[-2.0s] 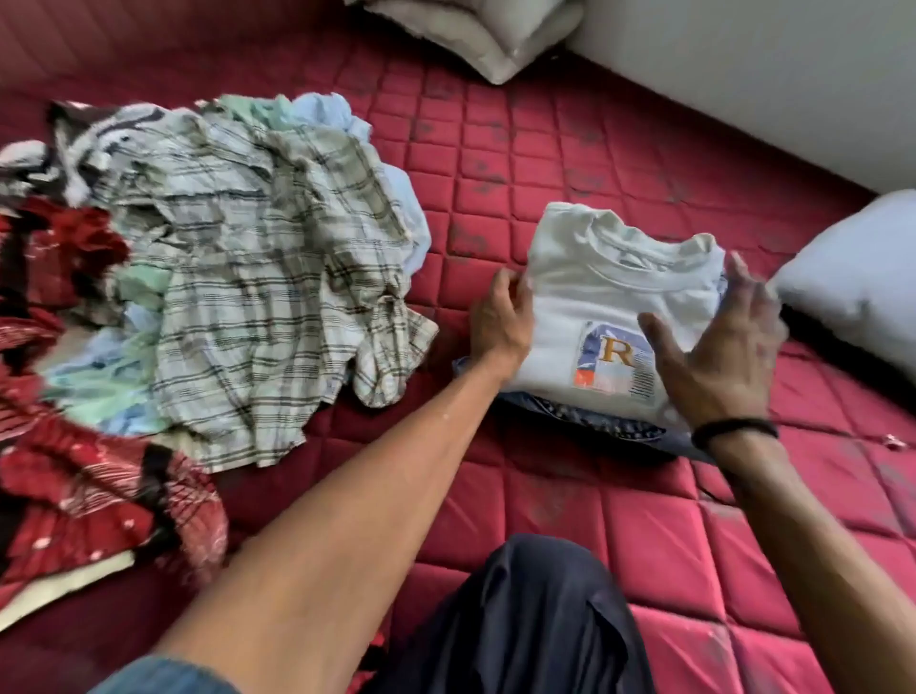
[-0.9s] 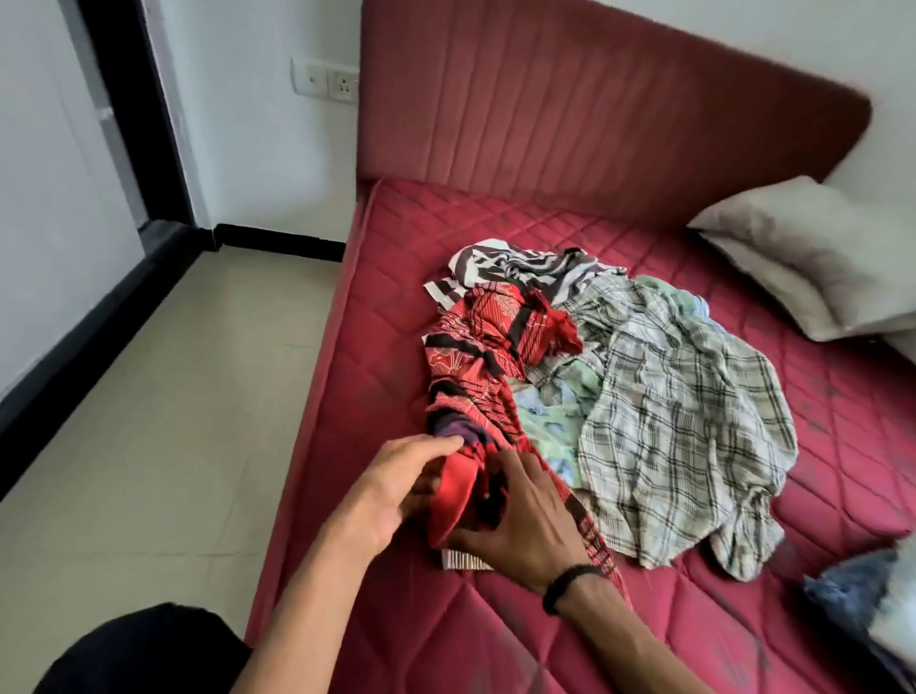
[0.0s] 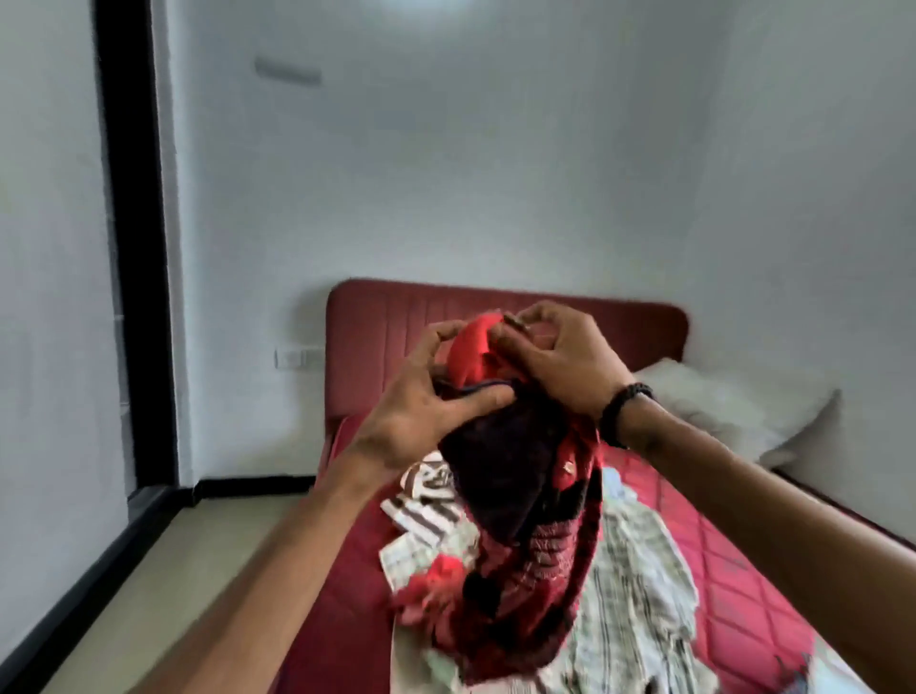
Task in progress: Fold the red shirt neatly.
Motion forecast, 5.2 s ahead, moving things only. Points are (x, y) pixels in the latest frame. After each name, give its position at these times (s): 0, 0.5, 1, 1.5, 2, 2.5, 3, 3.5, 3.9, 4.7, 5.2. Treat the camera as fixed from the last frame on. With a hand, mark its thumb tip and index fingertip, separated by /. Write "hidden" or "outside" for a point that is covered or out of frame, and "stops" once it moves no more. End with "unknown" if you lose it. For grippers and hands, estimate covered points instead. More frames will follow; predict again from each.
red patterned long-sleeve shirt: (518, 515) (476, 408) (480, 400) (450, 462) (557, 537) (636, 556) (635, 539) (525, 445) (521, 381) (496, 660) (510, 661)
left hand: (506, 400)/(487, 348) (552, 96)/(525, 123) (429, 169)/(408, 186) (486, 234)/(430, 251) (492, 556)/(482, 558) (608, 462)/(530, 419) (568, 485)/(556, 480) (425, 300)/(420, 281) (360, 206)/(359, 199) outside outside
right hand: (487, 332)/(507, 339) (509, 341)/(519, 345) (620, 226)/(632, 230) (514, 411)/(517, 412) (603, 336)/(585, 344) (701, 389)/(679, 360) (729, 308)/(744, 294) (759, 340)/(759, 329) (772, 223)/(770, 210) outside outside

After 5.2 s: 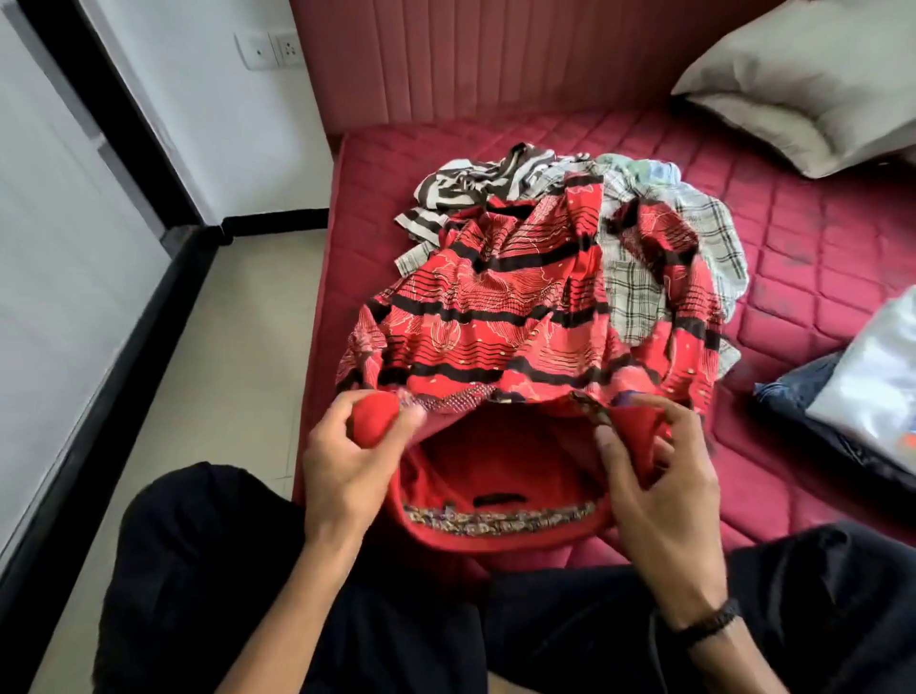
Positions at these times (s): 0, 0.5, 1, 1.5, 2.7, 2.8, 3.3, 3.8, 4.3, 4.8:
red patterned long-sleeve shirt: (515, 341) (515, 366) stops
left hand: (413, 405)/(391, 397) (511, 486)/(495, 450) (489, 477)/(489, 483) (496, 474)/(499, 480) (488, 423)/(493, 428) (506, 446)/(497, 443) (477, 485)/(481, 492) (486, 493)/(491, 494) (482, 479)/(489, 498) (496, 499)/(497, 492)
right hand: (601, 433)/(630, 406) (522, 473)/(525, 486) (499, 493)/(500, 487) (507, 484)/(505, 483) (502, 437)/(523, 437) (505, 473)/(529, 463) (497, 509)/(500, 499) (501, 504)/(502, 507) (501, 496)/(503, 498) (492, 493)/(498, 499)

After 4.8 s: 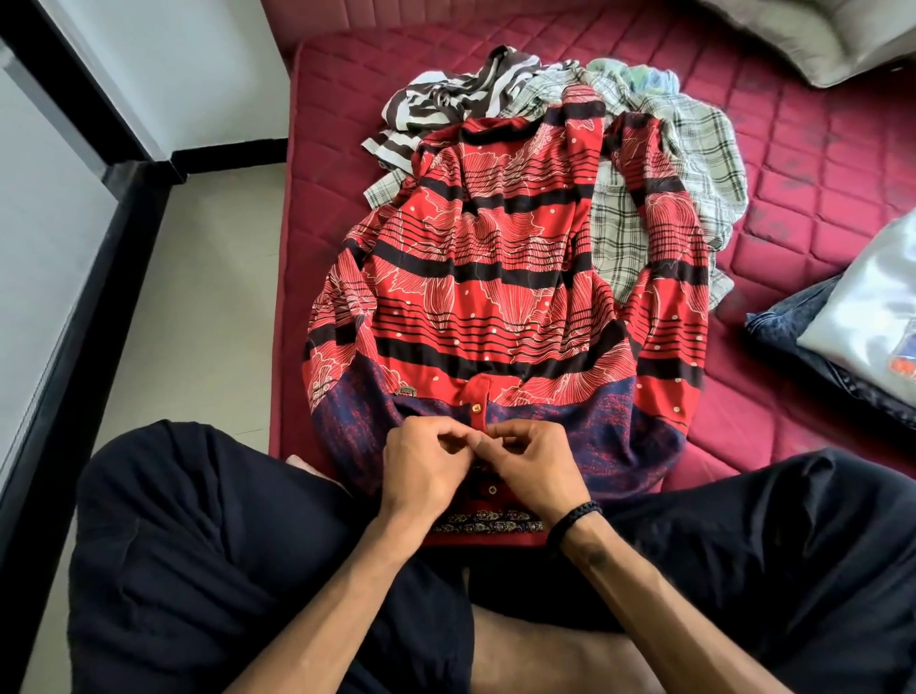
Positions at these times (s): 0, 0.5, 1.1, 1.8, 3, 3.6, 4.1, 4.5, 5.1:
red patterned long-sleeve shirt: (491, 301) (490, 301) (492, 297) (494, 303) (489, 302) (487, 302) (488, 301) (470, 310) (453, 289)
left hand: (479, 442)/(481, 435) (471, 422)/(473, 418) (470, 441)/(468, 427) (475, 437)/(482, 434) (469, 434)/(478, 439) (486, 448)/(487, 433) (454, 430)/(453, 413) (240, 371)/(262, 376) (352, 334)/(437, 349)
right hand: (476, 436)/(482, 441) (485, 416)/(502, 410) (496, 479)/(491, 442) (491, 443)/(482, 437) (488, 449)/(479, 448) (492, 450)/(481, 405) (482, 414)/(484, 397) (334, 437)/(302, 439) (331, 159)/(319, 156)

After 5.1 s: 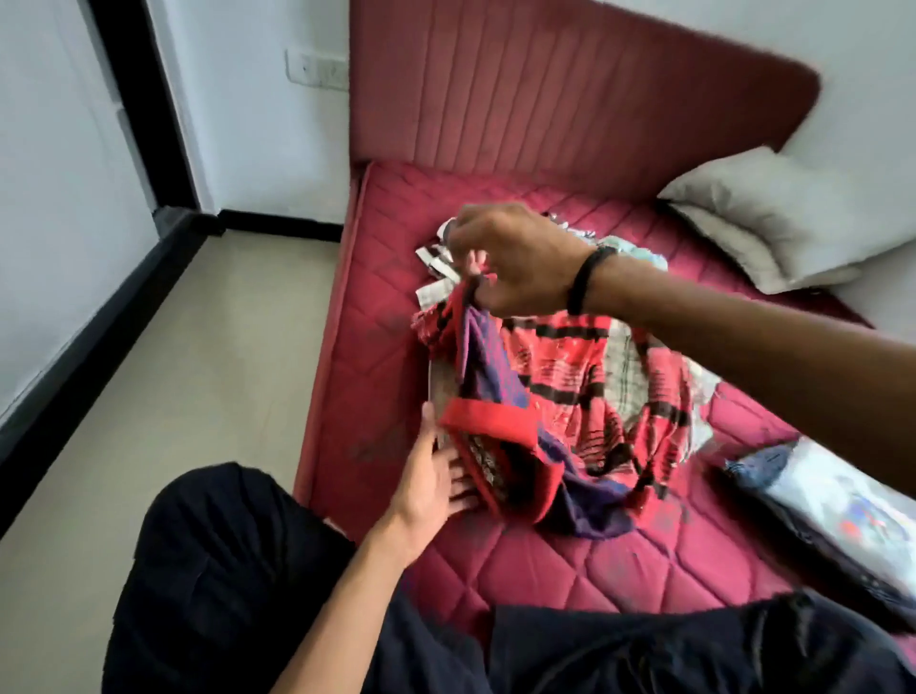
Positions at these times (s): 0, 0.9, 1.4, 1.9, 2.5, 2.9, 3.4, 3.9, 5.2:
red patterned long-sleeve shirt: (551, 393) (658, 138) (628, 266) (806, 182) outside (716, 111) outside (580, 342) (555, 419)
left hand: (429, 409)/(485, 436) outside outside unknown
right hand: (483, 282)/(473, 277) outside outside unknown

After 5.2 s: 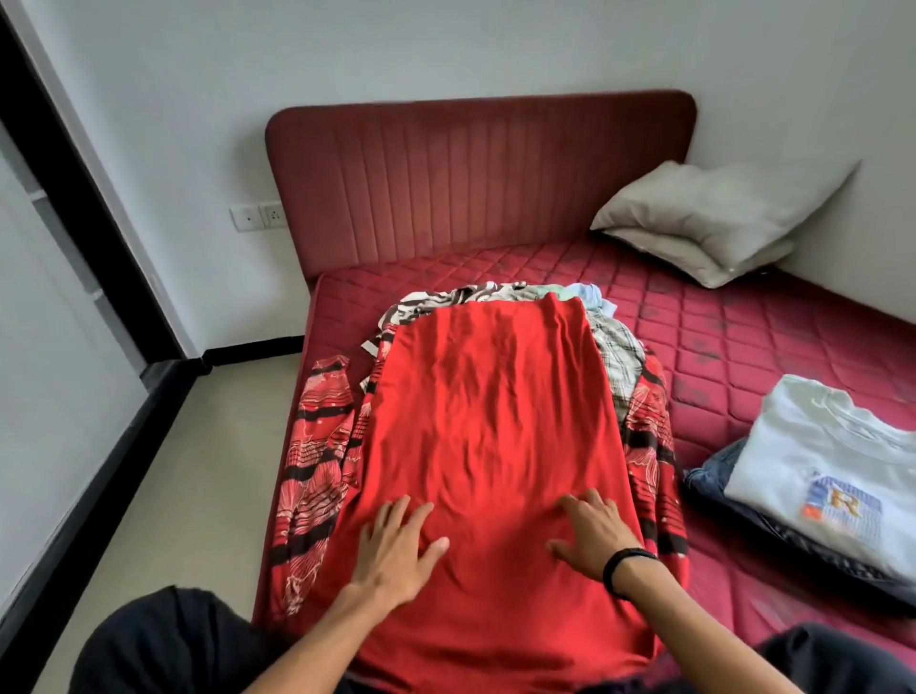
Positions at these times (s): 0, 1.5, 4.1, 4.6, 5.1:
red patterned long-sleeve shirt: (490, 479) (521, 457) hidden hidden hidden
left hand: (442, 537)/(427, 499) (602, 357)/(592, 355) unknown
right hand: (547, 545)/(561, 510) (575, 528)/(582, 503) unknown

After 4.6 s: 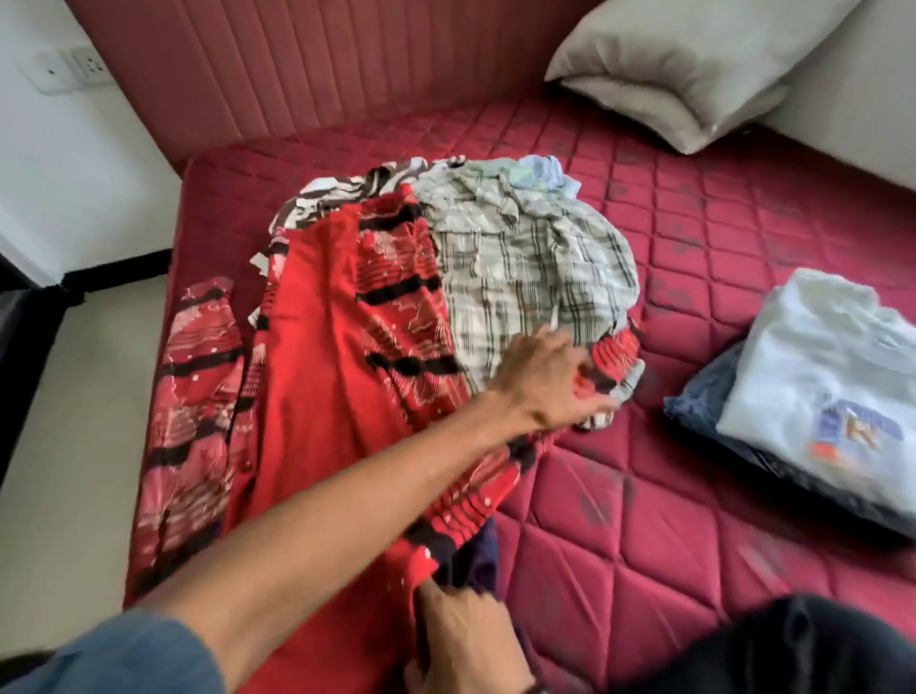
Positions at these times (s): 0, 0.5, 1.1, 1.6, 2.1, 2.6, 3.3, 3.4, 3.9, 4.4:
red patterned long-sleeve shirt: hidden hidden (314, 507) (314, 487) (278, 519) (338, 499) (335, 501) (336, 491) (315, 527) (247, 538)

